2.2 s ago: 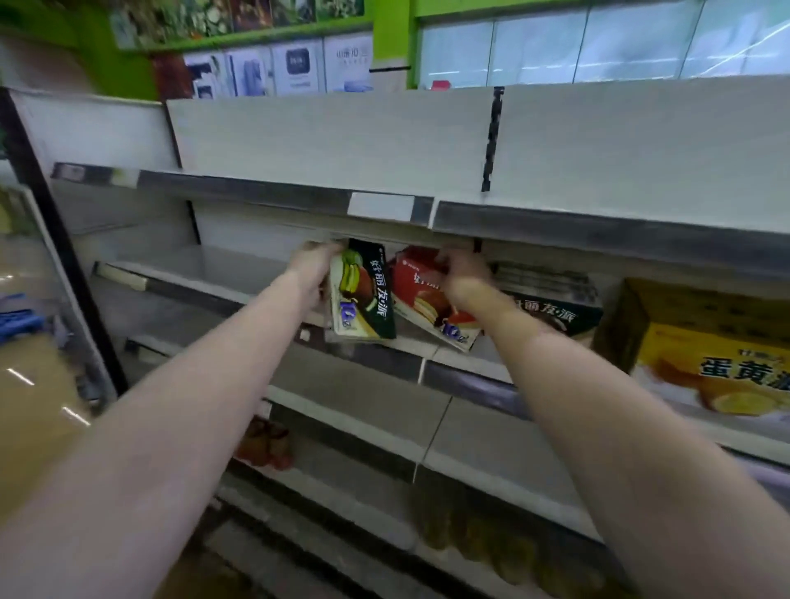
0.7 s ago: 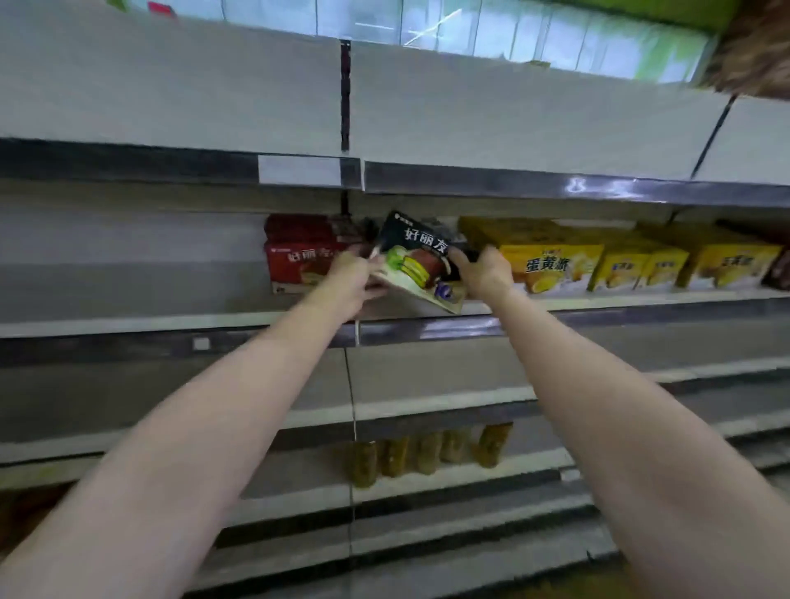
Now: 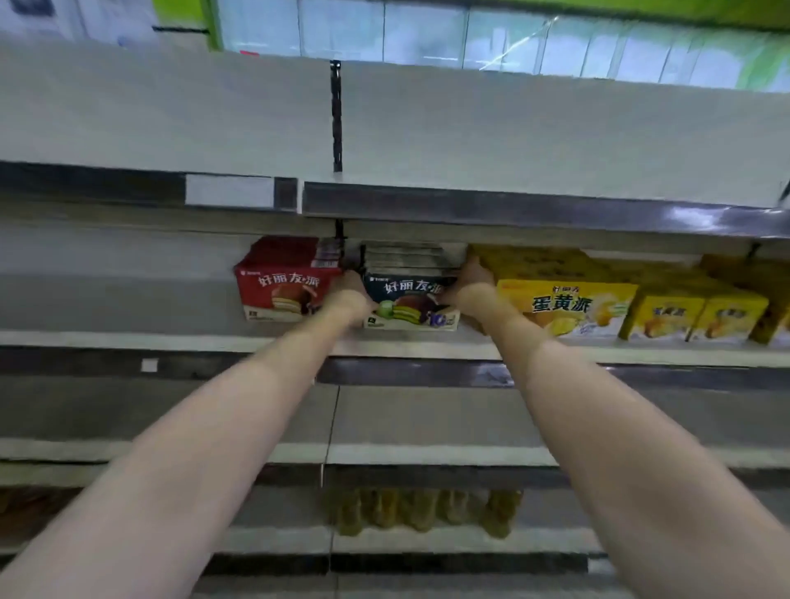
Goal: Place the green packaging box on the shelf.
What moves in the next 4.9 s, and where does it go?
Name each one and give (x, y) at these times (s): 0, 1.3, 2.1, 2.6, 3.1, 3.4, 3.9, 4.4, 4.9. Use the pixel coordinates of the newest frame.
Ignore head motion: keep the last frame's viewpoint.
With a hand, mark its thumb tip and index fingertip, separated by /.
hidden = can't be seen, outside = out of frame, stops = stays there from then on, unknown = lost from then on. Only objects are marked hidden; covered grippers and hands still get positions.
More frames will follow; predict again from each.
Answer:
left hand: (381, 306)/(364, 297) (533, 464)/(533, 479) outside outside outside outside outside outside outside
right hand: (435, 292)/(473, 255) (595, 489)/(596, 496) outside outside unknown

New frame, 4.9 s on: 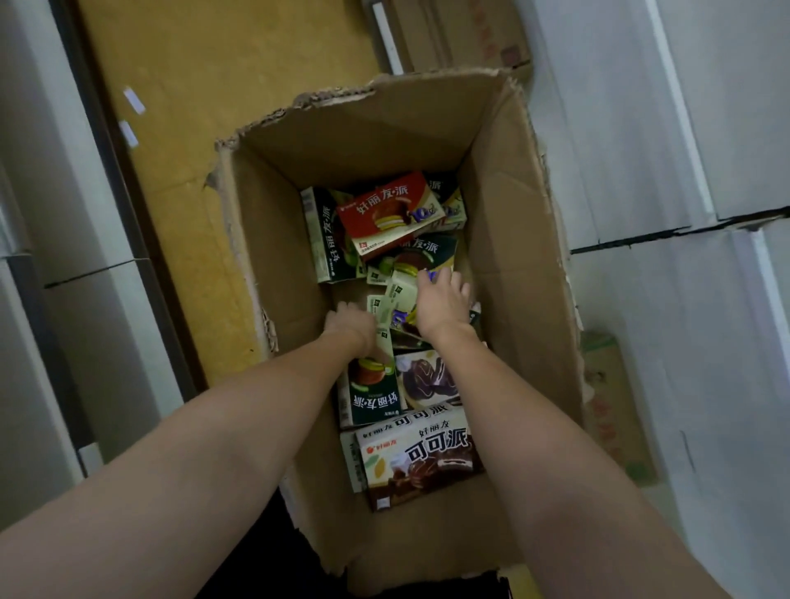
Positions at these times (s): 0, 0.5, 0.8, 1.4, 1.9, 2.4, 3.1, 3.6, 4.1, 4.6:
green Orion pie box: (420, 306) (388, 302) (302, 342) outside hidden hidden hidden hidden hidden hidden
green Orion pie box: (370, 377) (355, 354) (247, 410) outside outside hidden hidden hidden hidden hidden
left hand: (392, 359)/(360, 324) (355, 342)/(325, 330) (239, 402)/(174, 379) outside unknown
right hand: (433, 304)/(427, 274) (397, 329)/(402, 287) (264, 380)/(264, 276) outside unknown

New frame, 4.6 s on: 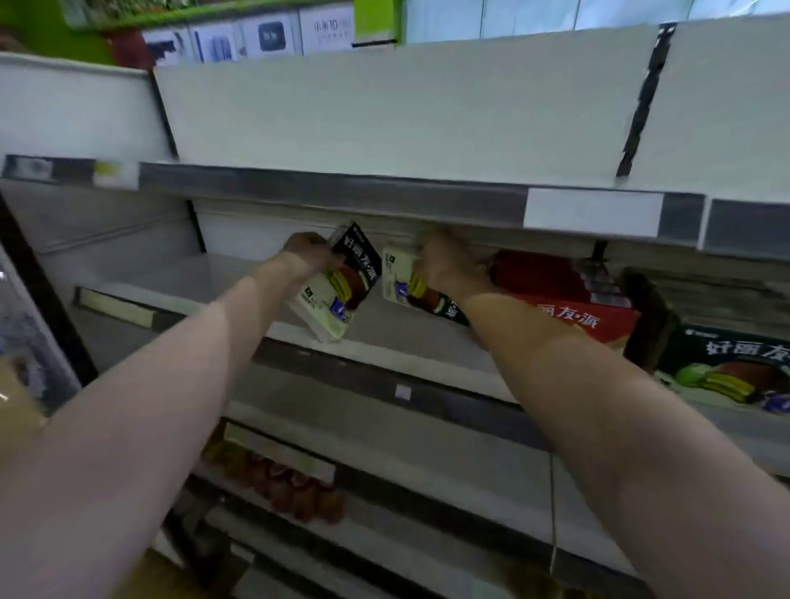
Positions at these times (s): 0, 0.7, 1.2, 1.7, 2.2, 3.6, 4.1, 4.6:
green Orion pie box: (422, 287) (375, 288) (358, 306) (362, 274) (370, 260) (336, 244) stops
green Orion pie box: (337, 283) (321, 265) (325, 278) (320, 278) (322, 281) (318, 294) (298, 284) (307, 262)
left hand: (347, 258)/(335, 252) (333, 245)/(329, 246) (348, 258)/(353, 251) (344, 256)/(356, 242) (349, 266)/(359, 259) (318, 281)/(345, 259) (330, 252)/(318, 261) (308, 271)/(306, 234)
right hand: (422, 262)/(421, 255) (357, 271)/(393, 282) (371, 310)/(418, 285) (395, 294)/(420, 252) (418, 264)/(447, 225) (376, 286)/(389, 254) (370, 290)/(391, 278) (333, 293)/(361, 300)

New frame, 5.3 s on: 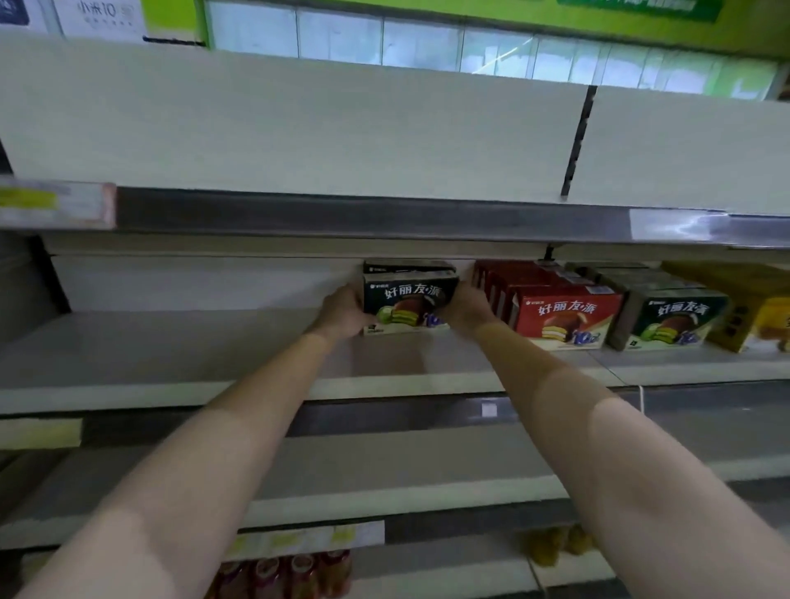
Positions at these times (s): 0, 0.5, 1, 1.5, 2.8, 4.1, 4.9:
left hand: (382, 318)/(368, 306) (379, 311)/(366, 299) (377, 311)/(363, 312) (418, 321)/(413, 327) outside outside outside
right hand: (435, 306)/(453, 294) (441, 303)/(455, 287) (452, 308)/(457, 305) (472, 318)/(469, 320) unknown

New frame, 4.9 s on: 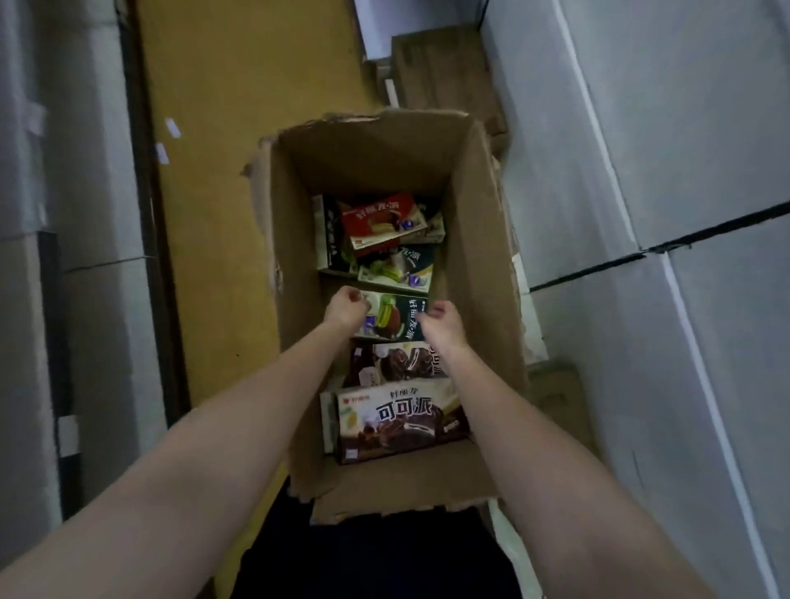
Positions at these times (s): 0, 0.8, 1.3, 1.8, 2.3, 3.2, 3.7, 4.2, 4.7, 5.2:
green Orion pie box: (393, 317) (396, 318) (405, 316) (382, 320) (359, 338) hidden hidden hidden hidden hidden
left hand: (367, 303)/(361, 295) (379, 318)/(366, 312) (398, 314)/(375, 312) (382, 314)/(369, 305) (368, 322)/(340, 318) unknown
right hand: (415, 314)/(430, 304) (405, 294)/(418, 296) (415, 268)/(425, 275) (404, 272)/(422, 269) (408, 279)/(420, 264) unknown

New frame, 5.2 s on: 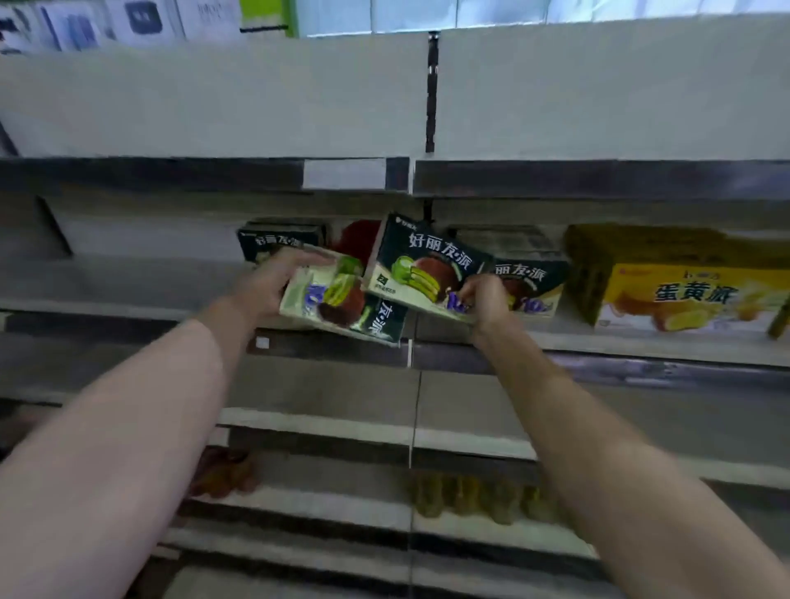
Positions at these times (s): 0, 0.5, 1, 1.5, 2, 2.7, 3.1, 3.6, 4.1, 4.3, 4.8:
green Orion pie box: (428, 268) (283, 267) (223, 239) (245, 257) (255, 246) (216, 244) stops
green Orion pie box: (346, 298) (248, 300) (160, 292) (190, 283) (226, 277) (211, 279) (204, 284) (214, 308) (217, 287) (221, 279) (248, 270)
left hand: (333, 267)/(346, 271) (240, 270)/(254, 270) (143, 270)/(151, 273) (174, 258)/(187, 260) (208, 263)/(215, 260) (201, 263)/(203, 257) (181, 250)/(190, 265) (207, 291)/(206, 284) (206, 268)/(197, 251) (210, 269)/(194, 244) (238, 284)/(225, 262)
right hand: (460, 292)/(464, 290) (352, 294)/(347, 287) (276, 261)/(298, 246) (288, 263)/(307, 255) (306, 265)/(316, 265) (281, 233)/(302, 261) (239, 245)/(270, 259) (251, 285)/(270, 289) (252, 276)/(275, 272) (265, 273)/(287, 257) (284, 281)/(308, 271)

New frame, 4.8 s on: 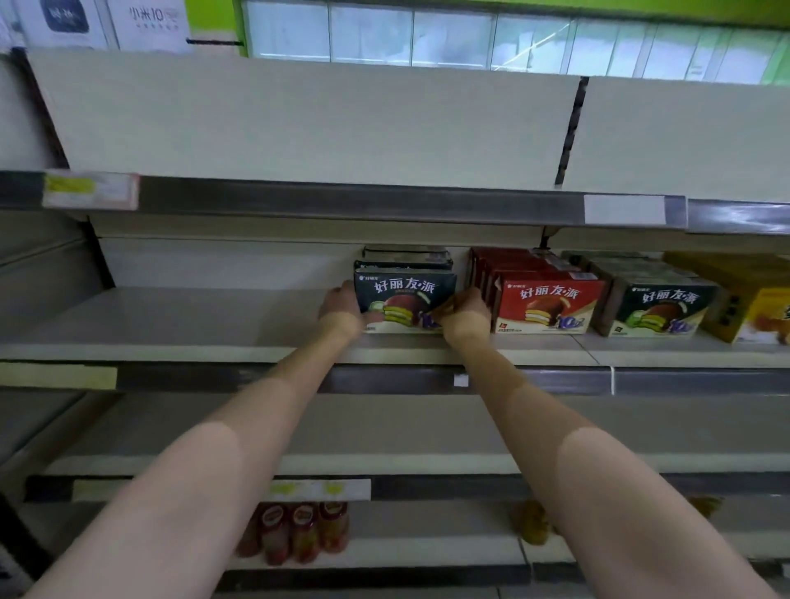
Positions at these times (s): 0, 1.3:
left hand: (384, 317)/(357, 293) (409, 312)/(406, 313)

